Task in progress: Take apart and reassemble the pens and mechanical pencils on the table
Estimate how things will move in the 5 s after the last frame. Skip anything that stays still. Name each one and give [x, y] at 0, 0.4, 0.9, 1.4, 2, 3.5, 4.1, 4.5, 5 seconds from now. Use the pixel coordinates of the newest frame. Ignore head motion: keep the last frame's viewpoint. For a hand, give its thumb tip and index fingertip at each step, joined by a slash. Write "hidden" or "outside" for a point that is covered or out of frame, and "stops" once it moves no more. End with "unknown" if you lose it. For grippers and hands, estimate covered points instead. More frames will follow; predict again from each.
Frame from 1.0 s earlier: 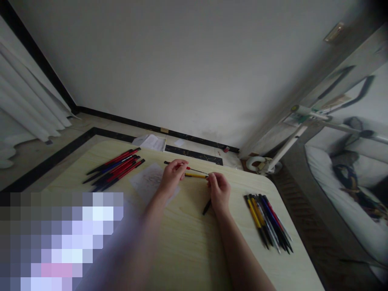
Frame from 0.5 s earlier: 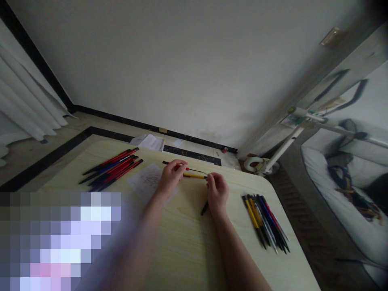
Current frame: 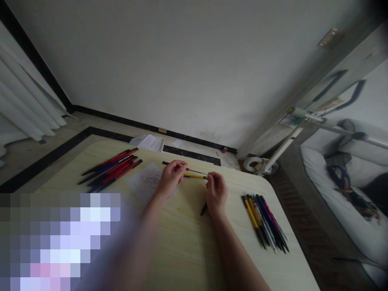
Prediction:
black pen grip and tip section: [204, 209] [204, 209] [204, 209] [204, 209] [204, 209] [204, 209] [204, 209] [203, 209] [204, 185]
right hand: [210, 177]/[209, 175] [208, 178]/[207, 174] [207, 178]/[205, 175] [206, 178]/[204, 175] [206, 178]/[204, 177] [210, 176]/[211, 176] [213, 179]/[210, 182] [212, 213]/[204, 201] [209, 190]/[208, 186]

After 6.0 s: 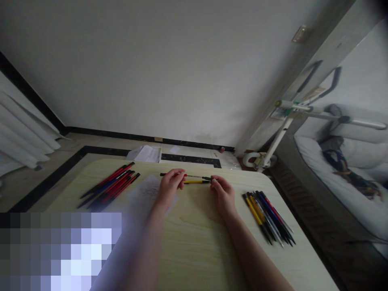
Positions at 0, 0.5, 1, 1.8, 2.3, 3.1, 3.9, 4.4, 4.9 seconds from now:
black pen grip and tip section: [208, 179] [207, 179] [205, 180] [201, 181] stops
left hand: [184, 174]/[185, 173] [185, 175]/[185, 173] [187, 176]/[187, 174] [189, 178]/[191, 175] [190, 178]/[192, 176] stops
right hand: [215, 181]/[212, 177] [214, 181]/[212, 177] [212, 182]/[210, 178] [207, 185]/[207, 181] [206, 185]/[205, 181] [205, 186]/[203, 182] stops

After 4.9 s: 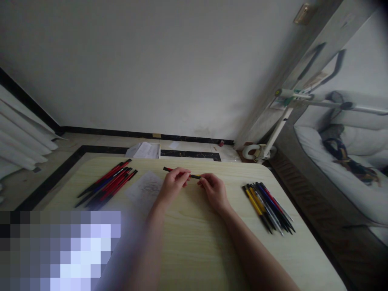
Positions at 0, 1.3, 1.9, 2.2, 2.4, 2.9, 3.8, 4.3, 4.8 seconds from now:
right hand: [202, 179]/[200, 178] [204, 177]/[200, 187] [201, 180]/[202, 179] [203, 181]/[201, 177] [203, 181]/[200, 177] [204, 180]/[203, 176] [203, 178]/[200, 183] [201, 181]/[199, 184] [202, 180]/[198, 181]

